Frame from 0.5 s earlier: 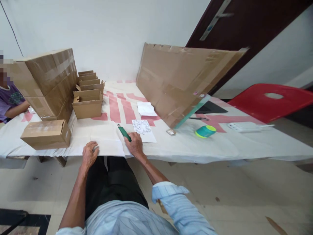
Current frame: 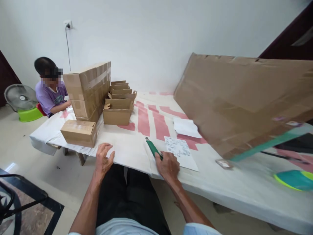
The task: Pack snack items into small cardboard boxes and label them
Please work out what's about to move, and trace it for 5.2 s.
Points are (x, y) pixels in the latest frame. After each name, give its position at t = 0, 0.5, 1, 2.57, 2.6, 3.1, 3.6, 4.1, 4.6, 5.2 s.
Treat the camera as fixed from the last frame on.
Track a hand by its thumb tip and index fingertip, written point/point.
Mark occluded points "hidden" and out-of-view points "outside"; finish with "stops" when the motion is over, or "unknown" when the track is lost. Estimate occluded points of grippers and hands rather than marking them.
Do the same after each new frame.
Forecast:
small taped cardboard box with purple contents: (79, 133) (79, 133) (83, 135) (131, 152) (132, 152) (137, 152) (140, 152) (134, 150) (127, 152) (127, 153)
small white sticker label: hidden hidden hidden hidden hidden (109, 150) (109, 150) (109, 150) (120, 150) (120, 150)
left hand: (113, 152)/(114, 147) (91, 141)/(89, 132) (71, 128)/(62, 127) (114, 163)/(109, 140) (115, 164)/(109, 140) (123, 166)/(114, 141) (126, 168)/(116, 140) (127, 166)/(116, 138) (136, 163)/(122, 140) (137, 165)/(123, 140)

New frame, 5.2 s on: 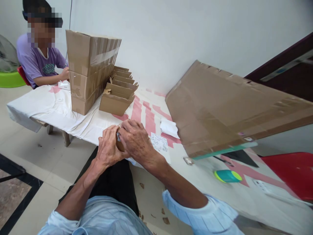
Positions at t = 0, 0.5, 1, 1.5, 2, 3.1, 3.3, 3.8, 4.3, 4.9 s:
small taped cardboard box with purple contents: (120, 140) (121, 141) (121, 141) (126, 136) (115, 131) (115, 130) (115, 131) (117, 134) (118, 137) (120, 137)
small white sticker label: (118, 136) (124, 134) (132, 131) (142, 128) (190, 147) (158, 144) (158, 145) hidden hidden hidden
left hand: (129, 153)/(122, 127) (128, 152)/(122, 128) (128, 152)/(122, 128) (120, 146)/(113, 123) (104, 138)/(98, 120) (106, 138)/(98, 121) (105, 138)/(98, 121) (103, 141)/(98, 122) (104, 144)/(99, 122) (109, 141)/(104, 121)
right hand: (123, 134)/(119, 134) (122, 135)/(118, 135) (121, 134)/(118, 137) (143, 125)/(143, 129) (184, 145)/(184, 149) (157, 146)/(155, 147) (156, 146)/(155, 146) (155, 147)/(153, 149) (151, 151)/(150, 152) (156, 149)/(154, 149)

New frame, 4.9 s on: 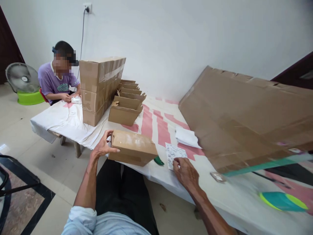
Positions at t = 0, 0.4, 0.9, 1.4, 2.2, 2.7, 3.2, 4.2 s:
green utility knife: (158, 159) (158, 159) (158, 159) (158, 159) (158, 159) (154, 148) (164, 138) (130, 141)
small taped cardboard box with purple contents: (132, 148) (131, 143) (132, 142) (132, 145) (134, 149) (125, 145) (129, 150) (129, 153)
left hand: (121, 152)/(114, 132) (119, 148)/(113, 128) (120, 148)/(112, 128) (119, 151)/(112, 133) (117, 149)/(114, 138) (110, 143)/(105, 136) (112, 150)/(110, 139) (113, 155)/(109, 143)
right hand: (174, 161)/(172, 162) (183, 158)/(180, 159) (182, 165)/(180, 165) (165, 152)/(161, 149) (162, 149)/(161, 145) (154, 155)/(156, 155) (168, 143)/(166, 148) (133, 141)/(133, 145)

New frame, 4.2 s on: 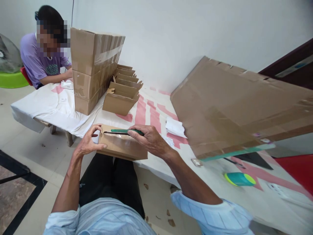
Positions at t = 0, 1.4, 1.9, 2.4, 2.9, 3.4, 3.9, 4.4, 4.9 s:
green utility knife: (125, 132) (158, 136) (150, 139) (151, 144) (153, 149) stops
small taped cardboard box with purple contents: (123, 144) (122, 140) (124, 139) (124, 138) (127, 140) (129, 142) (129, 142) (129, 143) (134, 144)
left hand: (106, 146)/(102, 133) (106, 142)/(101, 130) (107, 140)/(101, 132) (108, 141)/(105, 118) (111, 147)/(106, 118) (113, 149)/(109, 121) (113, 149)/(111, 123) (113, 150)/(113, 124) (115, 152)/(115, 125)
right hand: (129, 131)/(127, 136) (160, 138)/(163, 138) (152, 141)/(149, 140) (144, 137)/(143, 127) (144, 129)/(140, 130) (130, 123)/(126, 114) (122, 117)/(120, 120) (122, 116)/(122, 120) (128, 118)/(133, 120)

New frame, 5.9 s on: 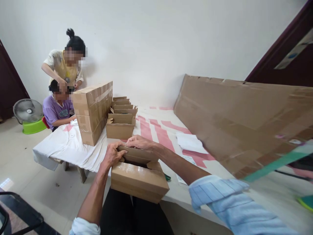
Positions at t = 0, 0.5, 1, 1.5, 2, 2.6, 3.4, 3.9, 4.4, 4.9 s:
left hand: (126, 152)/(126, 149) (127, 153)/(127, 149) (126, 153)/(126, 148) (127, 150)/(126, 147) (127, 150)/(126, 146) (130, 149)/(126, 148) (130, 150)/(126, 149) (132, 150)/(126, 149) (131, 150)/(128, 150) (129, 150)/(128, 150)

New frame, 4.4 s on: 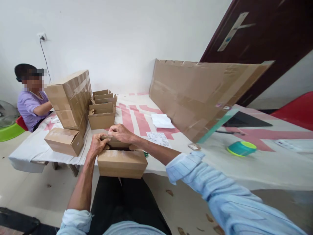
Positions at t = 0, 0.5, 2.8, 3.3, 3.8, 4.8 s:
small taped cardboard box with purple contents: (122, 159) (121, 160) hidden hidden (112, 143) (113, 146)
right hand: (109, 135)/(111, 137) (109, 135)/(114, 137) (202, 142)/(198, 144) (200, 141)/(197, 142) (193, 144)/(192, 145) (148, 137)/(145, 133)

